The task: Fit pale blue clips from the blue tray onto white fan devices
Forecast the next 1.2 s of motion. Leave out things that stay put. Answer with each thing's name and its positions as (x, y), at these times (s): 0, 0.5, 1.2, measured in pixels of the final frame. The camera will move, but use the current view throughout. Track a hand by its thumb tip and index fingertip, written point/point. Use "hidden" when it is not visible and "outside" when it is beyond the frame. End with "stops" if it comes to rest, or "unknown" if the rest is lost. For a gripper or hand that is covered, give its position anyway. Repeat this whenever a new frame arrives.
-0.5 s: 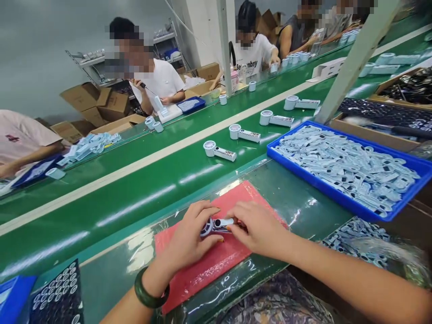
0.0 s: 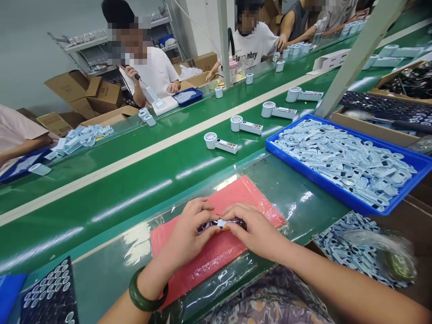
white handheld fan body: (220, 225) (222, 235) (223, 238)
pale blue clip: (222, 223) (227, 235) (226, 236)
left hand: (217, 226)/(220, 222) (217, 245)/(224, 235) (222, 246)/(226, 234)
right hand: (227, 223)/(224, 223) (229, 243)/(220, 228) (230, 242)/(223, 233)

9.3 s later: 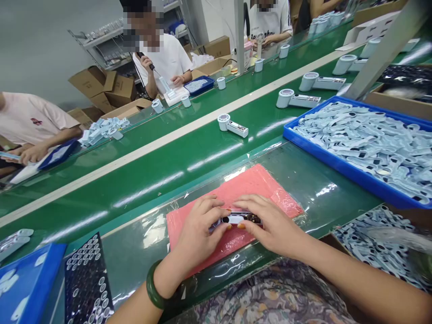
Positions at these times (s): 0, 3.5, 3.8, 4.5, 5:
white handheld fan body: hidden (230, 205) (230, 204) (219, 208) (227, 211)
pale blue clip: hidden (267, 185) (264, 187) (225, 205) (230, 212)
left hand: (227, 223)/(231, 215) (225, 210)/(226, 200) (223, 209)/(226, 200) (222, 211)/(224, 201) (226, 219)/(226, 209)
right hand: (242, 219)/(232, 209) (267, 181)/(260, 186) (270, 196)/(271, 185) (231, 208)/(233, 204) (234, 215)/(228, 200)

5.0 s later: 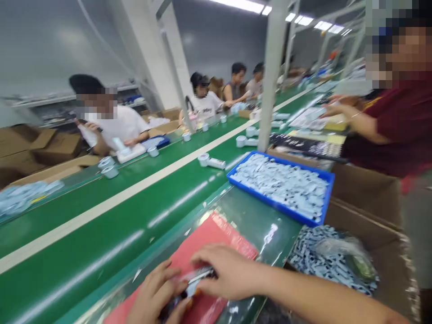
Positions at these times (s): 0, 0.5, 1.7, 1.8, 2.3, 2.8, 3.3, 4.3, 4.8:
white handheld fan body: (189, 286) (196, 303) (196, 272) (196, 272) (189, 279) (197, 307) (200, 299) hidden hidden
pale blue clip: (193, 286) (199, 300) (192, 273) (192, 272) (191, 275) (200, 301) (202, 295) hidden hidden
left hand: (188, 302)/(187, 285) (192, 310)/(196, 295) (184, 287)/(184, 275) (185, 286)/(185, 274) (190, 289)/(189, 274) outside/(198, 297) (195, 316)/(198, 293) unknown
right hand: (198, 289)/(189, 269) (205, 301)/(191, 290) (229, 249)/(221, 241) (221, 258)/(211, 248) (205, 279)/(191, 273) (211, 305)/(193, 293) (210, 300)/(194, 293) (281, 203)/(273, 196) (310, 152)/(316, 150)

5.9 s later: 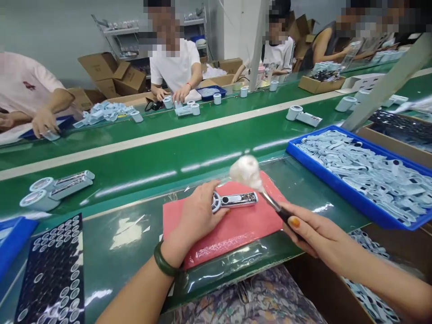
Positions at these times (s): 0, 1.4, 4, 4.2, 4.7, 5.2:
hammer with white padded head: (271, 202) (268, 221) (321, 180) stops
white handheld fan body: (55, 193) (55, 193) (183, 156) (242, 184) (240, 193) (252, 203)
pale blue clip: hidden hidden (263, 181) (265, 179) (244, 196) (251, 206)
left hand: (224, 208)/(221, 184) (225, 205)/(219, 173) (165, 188)/(163, 176) (226, 205)/(225, 194) (236, 206)/(238, 201) (236, 217)/(239, 210)
right hand: (286, 220)/(268, 208) (290, 233)/(271, 217) (264, 192)/(262, 185) (266, 186)/(264, 183) (244, 205)/(241, 207) (244, 215)/(238, 200)

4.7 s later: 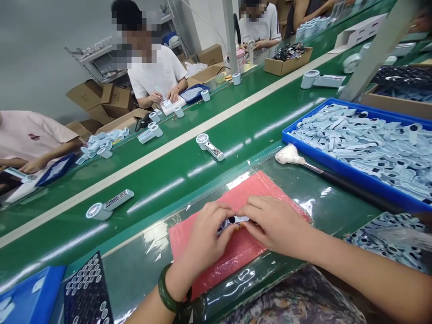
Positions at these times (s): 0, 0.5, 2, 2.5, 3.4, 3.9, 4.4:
white handheld fan body: (231, 221) (246, 231) (203, 155) stops
pale blue clip: (238, 220) (246, 233) (206, 155) stops
white handheld fan body: (109, 205) (109, 205) (109, 205) (155, 208) (241, 214) (236, 217) (245, 235)
pale blue clip: hidden hidden hidden hidden (274, 195) (244, 216) (253, 231)
left hand: (235, 226)/(237, 219) (238, 237)/(239, 228) (182, 160)/(187, 156) unknown
right hand: (244, 221)/(241, 222) (247, 230)/(237, 216) (346, 152)/(335, 145) (323, 137)/(310, 130) (285, 195)/(273, 194) (249, 214)/(251, 218) (258, 239)/(246, 223)

